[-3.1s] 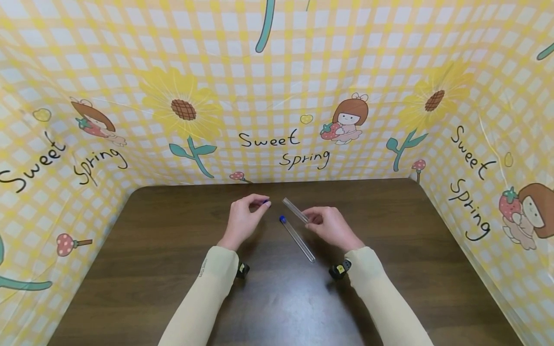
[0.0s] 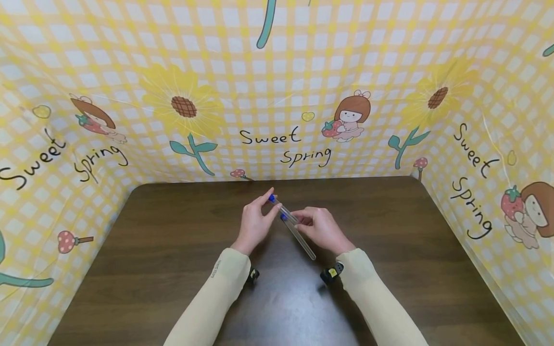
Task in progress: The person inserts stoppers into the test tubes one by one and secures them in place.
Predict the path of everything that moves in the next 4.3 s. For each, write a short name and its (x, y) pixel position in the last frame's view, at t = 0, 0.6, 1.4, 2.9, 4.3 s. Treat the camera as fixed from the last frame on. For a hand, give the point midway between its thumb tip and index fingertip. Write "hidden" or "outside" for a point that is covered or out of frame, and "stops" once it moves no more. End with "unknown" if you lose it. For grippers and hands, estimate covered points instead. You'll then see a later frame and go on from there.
blue stopper: (272, 198) (272, 196) (270, 192) (273, 192) (282, 190)

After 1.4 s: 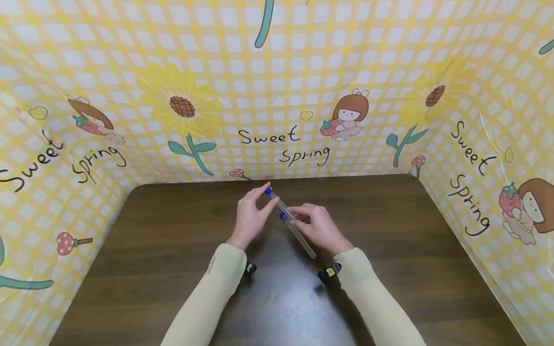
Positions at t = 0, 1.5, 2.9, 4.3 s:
clear test tube: (285, 208) (287, 207) (294, 205) (311, 217)
blue stopper: (269, 191) (272, 191) (281, 189) (299, 203)
left hand: (265, 190) (270, 190) (262, 187) (252, 191)
right hand: (280, 217) (283, 216) (289, 215) (305, 224)

